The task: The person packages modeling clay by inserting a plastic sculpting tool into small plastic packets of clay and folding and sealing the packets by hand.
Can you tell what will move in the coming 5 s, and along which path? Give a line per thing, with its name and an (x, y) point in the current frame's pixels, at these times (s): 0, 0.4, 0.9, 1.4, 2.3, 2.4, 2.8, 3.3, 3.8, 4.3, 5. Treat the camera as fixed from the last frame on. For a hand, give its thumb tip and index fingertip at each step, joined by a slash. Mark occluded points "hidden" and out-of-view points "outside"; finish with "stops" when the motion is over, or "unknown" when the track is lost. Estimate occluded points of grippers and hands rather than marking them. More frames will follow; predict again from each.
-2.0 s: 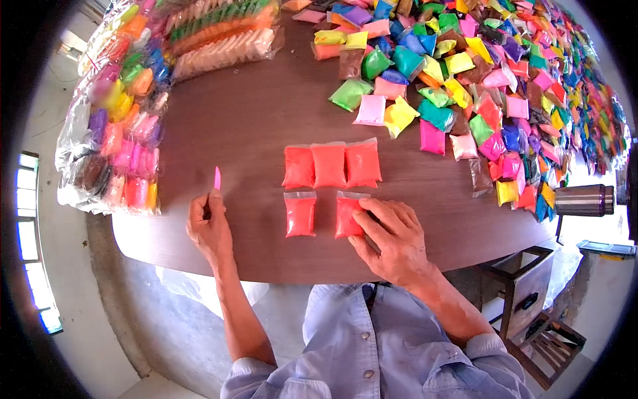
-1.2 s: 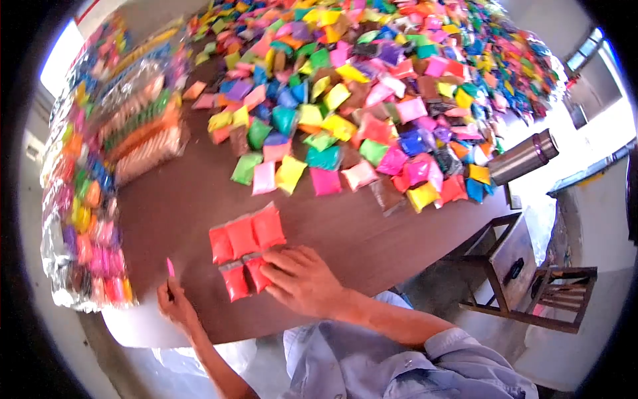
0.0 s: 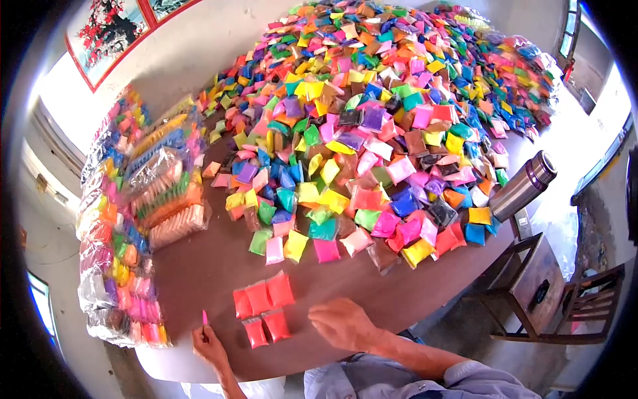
pink plastic sculpting tool: (205, 325) (206, 326) (205, 326) (205, 325) (204, 325) (204, 325) (205, 325) (203, 326) (209, 335) (400, 325) (423, 306)
red clay packet: (367, 199) (367, 199) (367, 199) (367, 199) (367, 199) (367, 199) (364, 197) (397, 277) (417, 297) (428, 299) (429, 304)
left hand: (204, 326)/(206, 330) (204, 327)/(205, 329) (204, 326)/(204, 327) (204, 325)/(206, 330) (203, 326)/(204, 328) (203, 325)/(204, 327) (203, 326)/(204, 329) (202, 327)/(203, 329) (209, 339)/(213, 342) (397, 330)/(394, 327) (421, 309)/(419, 308)
right hand: (315, 323)/(314, 316) (316, 324)/(313, 317) (422, 265)/(423, 251) (410, 253)/(416, 234) (403, 250)/(399, 237) (396, 242)/(392, 230) (369, 209)/(367, 186) (389, 288)/(399, 264) (415, 287)/(424, 283) (438, 289)/(443, 282) (437, 305)/(438, 303)

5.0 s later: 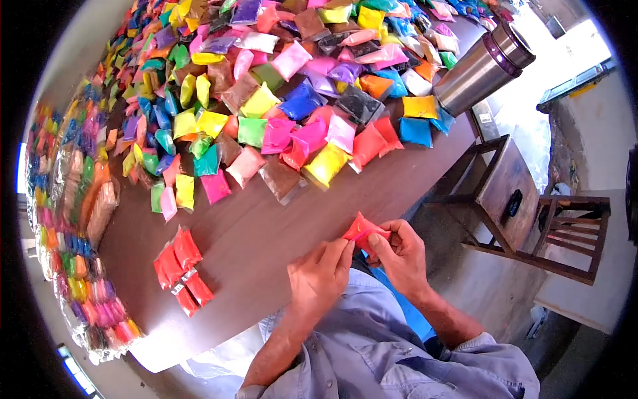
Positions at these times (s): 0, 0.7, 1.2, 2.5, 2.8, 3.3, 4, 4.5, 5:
pink plastic sculpting tool: (349, 241) (342, 233) (343, 218) (284, 228) (285, 229) (284, 228) (158, 305) stops
red clay packet: (365, 232) (367, 235) (365, 235) (465, 165) (353, 200) (419, 182) (270, 264) (260, 268) (261, 270)
left hand: (348, 246)/(344, 245) (342, 234)/(337, 235) (345, 226)/(338, 226) (282, 232)/(279, 236) (281, 233)/(279, 238) (280, 234)/(278, 238) (158, 307)/(167, 310) stops
right hand: (371, 236)/(375, 232) (375, 240)/(377, 234) (370, 242)/(377, 235) (478, 168)/(473, 169) (364, 200)/(367, 197) (434, 180)/(431, 176) (278, 258)/(276, 243) (276, 275)/(269, 271) (278, 283)/(270, 278)

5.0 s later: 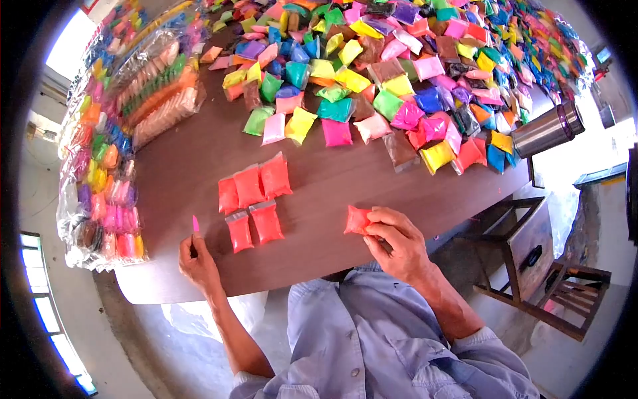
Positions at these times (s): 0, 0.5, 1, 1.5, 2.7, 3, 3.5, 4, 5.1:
pink plastic sculpting tool: (195, 233) (322, 233) (362, 224) (390, 214) (420, 206) (406, 194) (399, 191) (404, 202) (417, 209)
red clay packet: (359, 220) (389, 207) (391, 207) (399, 205) (420, 201) (418, 205) stops
left hand: (194, 234)/(196, 240) (318, 237)/(314, 238) (358, 229)/(354, 231) (386, 220)/(383, 220) (413, 209)/(411, 210) (406, 199)/(408, 195) (396, 198)/(393, 196) (402, 207)/(399, 206) (410, 215)/(410, 210)
right hand: (368, 238)/(371, 228) (391, 230)/(401, 218) (400, 219)/(397, 199) (405, 219)/(416, 191) (423, 221)/(431, 209) (423, 220)/(431, 209) (419, 224)/(428, 213) (419, 221)/(428, 210) (426, 223)/(427, 214)

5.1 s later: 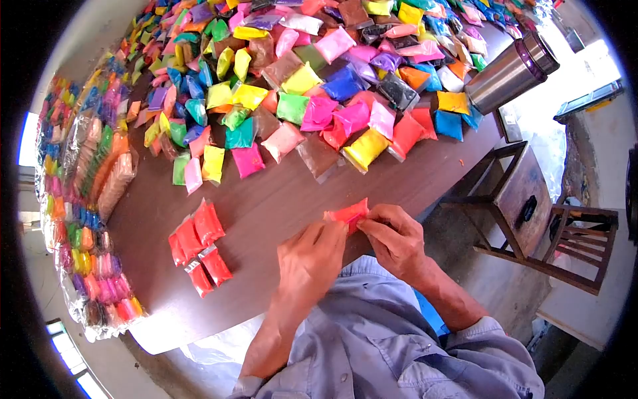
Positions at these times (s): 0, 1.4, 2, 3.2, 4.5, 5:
pink plastic sculpting tool: (348, 223) (342, 224) (343, 221) (349, 204) (347, 201) (340, 197)
left hand: (341, 232)/(339, 227) (337, 227)/(334, 224) (335, 228)/(333, 227) (338, 216)/(340, 214) (335, 209)/(333, 209) (333, 203)/(330, 204)

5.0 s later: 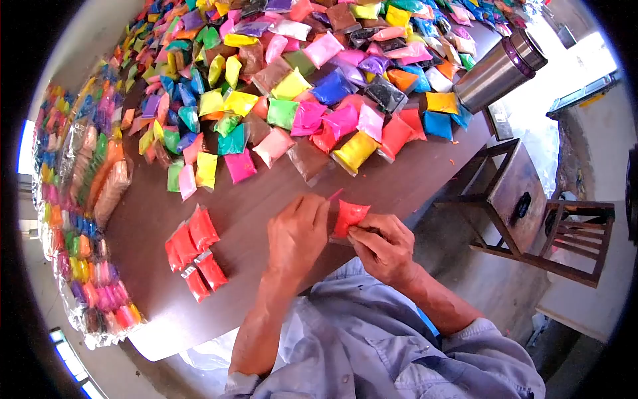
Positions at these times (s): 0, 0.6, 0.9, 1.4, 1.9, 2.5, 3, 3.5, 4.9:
pink plastic sculpting tool: (331, 199) (332, 212) (344, 220) (355, 216) (284, 240) (260, 267) (258, 268) (177, 296) (175, 304)
red clay packet: (349, 217) (348, 218) (352, 214) (353, 212) (348, 220) (296, 235) (435, 175) (291, 253) (251, 267)
left hand: (324, 205)/(322, 207) (324, 217)/(320, 217) (338, 225)/(333, 225) (344, 224)/(343, 221) (282, 245)/(277, 245) (263, 270)/(260, 269) (261, 270)/(258, 271) (181, 297)/(181, 297) (259, 272)/(251, 257)
right hand: (354, 239)/(355, 232) (353, 237)/(353, 230) (353, 239)/(354, 231) (352, 238)/(353, 230) (348, 244)/(351, 225) (315, 250)/(305, 238) (453, 189)/(451, 176) (307, 245)/(301, 224) (262, 264)/(261, 258)

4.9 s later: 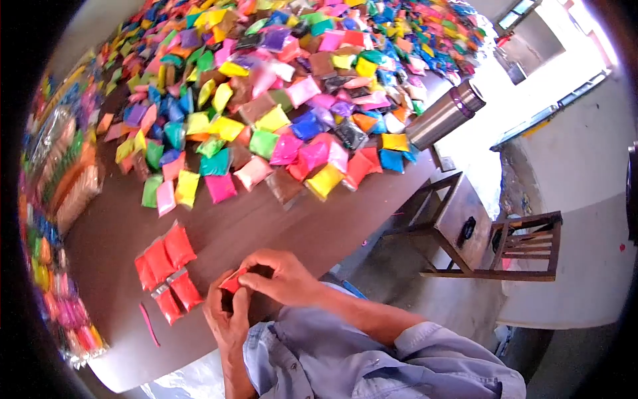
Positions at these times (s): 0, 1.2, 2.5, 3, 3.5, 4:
red clay packet: (233, 282) (226, 269) (234, 275) (235, 280) (236, 270) (237, 267)
left hand: (242, 287)/(231, 273) (228, 269)/(234, 271) (229, 268)/(231, 278) (221, 268)/(226, 276) (235, 268)/(235, 280) (234, 267)/(236, 279)
right hand: (245, 278)/(242, 273) (236, 261)/(238, 260) (238, 259)/(239, 257) (235, 262)/(239, 262) (237, 257)/(241, 261) (240, 255)/(238, 256)

